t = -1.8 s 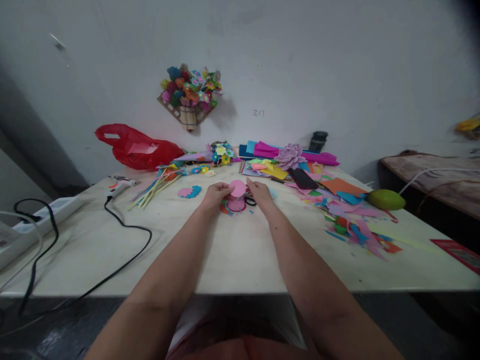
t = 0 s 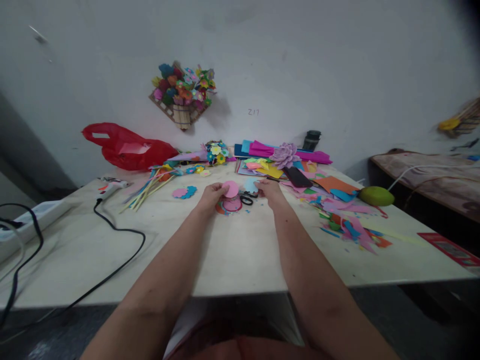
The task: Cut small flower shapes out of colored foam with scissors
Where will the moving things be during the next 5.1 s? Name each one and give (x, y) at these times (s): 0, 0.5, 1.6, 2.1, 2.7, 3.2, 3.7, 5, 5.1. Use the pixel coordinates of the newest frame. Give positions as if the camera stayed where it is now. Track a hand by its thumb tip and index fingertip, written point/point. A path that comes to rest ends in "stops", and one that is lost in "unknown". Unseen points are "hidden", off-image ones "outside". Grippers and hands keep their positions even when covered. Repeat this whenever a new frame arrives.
light blue foam piece: (251, 187) (243, 187) (236, 192) stops
left hand: (232, 187)/(230, 189) (233, 187)/(232, 190) (238, 192)/(234, 194) (236, 189)/(233, 193) (236, 190)/(233, 193) (233, 185)/(233, 192) (222, 175)/(231, 190) (234, 190)/(229, 191) (234, 190)/(229, 191)
right hand: (254, 183)/(254, 184) (245, 184)/(247, 185) (237, 187)/(239, 184) (243, 179)/(239, 187) (237, 188)/(238, 192) stops

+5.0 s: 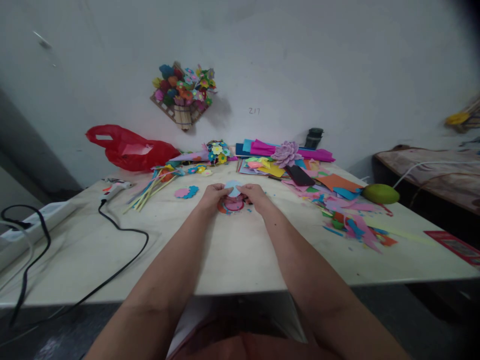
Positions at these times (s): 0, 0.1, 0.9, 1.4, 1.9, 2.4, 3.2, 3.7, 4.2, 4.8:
light blue foam piece: (233, 190) (233, 190) (234, 189) (234, 189) (235, 191) (235, 191) (227, 184) (224, 183) stops
black-handled scissors: (245, 200) (245, 200) (245, 200) (245, 200) (245, 200) (245, 200) (244, 194) (244, 193) (247, 188) (245, 185)
left hand: (235, 189)/(230, 191) (235, 189)/(230, 191) (235, 189)/(229, 191) (236, 189)/(230, 191) (237, 193)/(233, 194) (238, 193)/(234, 193) (230, 184)/(227, 186) (226, 183)/(223, 185) stops
right hand: (237, 188)/(239, 193) (236, 189)/(240, 193) (235, 190)/(241, 193) (235, 190)/(241, 193) (236, 189)/(240, 191) (235, 187)/(241, 190) (248, 197)/(246, 193) (251, 197)/(246, 192) (250, 193)/(249, 187) (241, 185)/(241, 190)

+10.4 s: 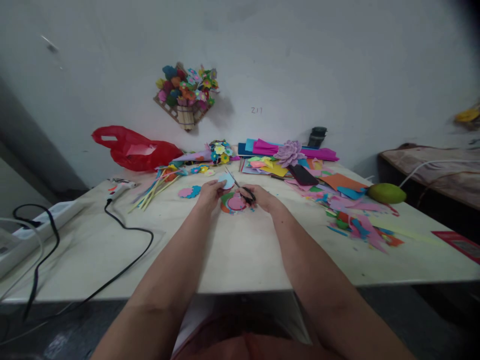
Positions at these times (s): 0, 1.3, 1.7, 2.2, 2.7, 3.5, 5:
right hand: (239, 192)/(237, 195) (236, 182)/(236, 190) (235, 181)/(235, 190) (233, 181)/(233, 190) (231, 182)/(231, 189) (232, 183)/(232, 189) (235, 182)/(235, 189)

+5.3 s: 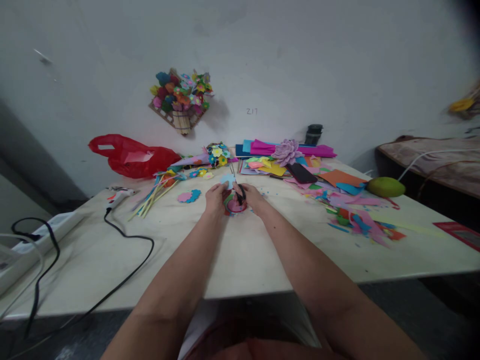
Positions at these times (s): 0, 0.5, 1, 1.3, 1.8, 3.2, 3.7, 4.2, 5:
light blue foam piece: (227, 182) (227, 181) (231, 183) (237, 190) (237, 195) (222, 185) stops
black-handled scissors: (237, 187) (237, 186) (244, 182) (250, 179) (247, 182) (240, 193) stops
left hand: (228, 183)/(224, 185) (228, 183)/(224, 186) (231, 184)/(227, 186) (237, 191)/(233, 191) (239, 195)/(236, 195) (223, 185)/(222, 184) stops
right hand: (232, 184)/(234, 191) (231, 185)/(234, 192) (239, 181)/(240, 186) (242, 186)/(245, 180) (243, 190)/(242, 182) (235, 196)/(240, 199) stops

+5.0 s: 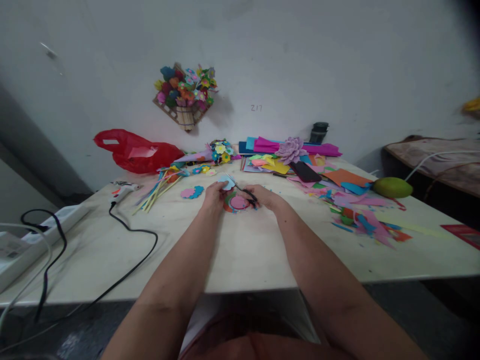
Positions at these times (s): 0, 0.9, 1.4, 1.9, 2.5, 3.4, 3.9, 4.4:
right hand: (238, 194)/(244, 199) (237, 197)/(243, 200) (238, 196)/(242, 200) (238, 197)/(242, 200) (238, 196)/(243, 199) (239, 191)/(242, 195) (237, 188)/(240, 193) (235, 187)/(239, 191)

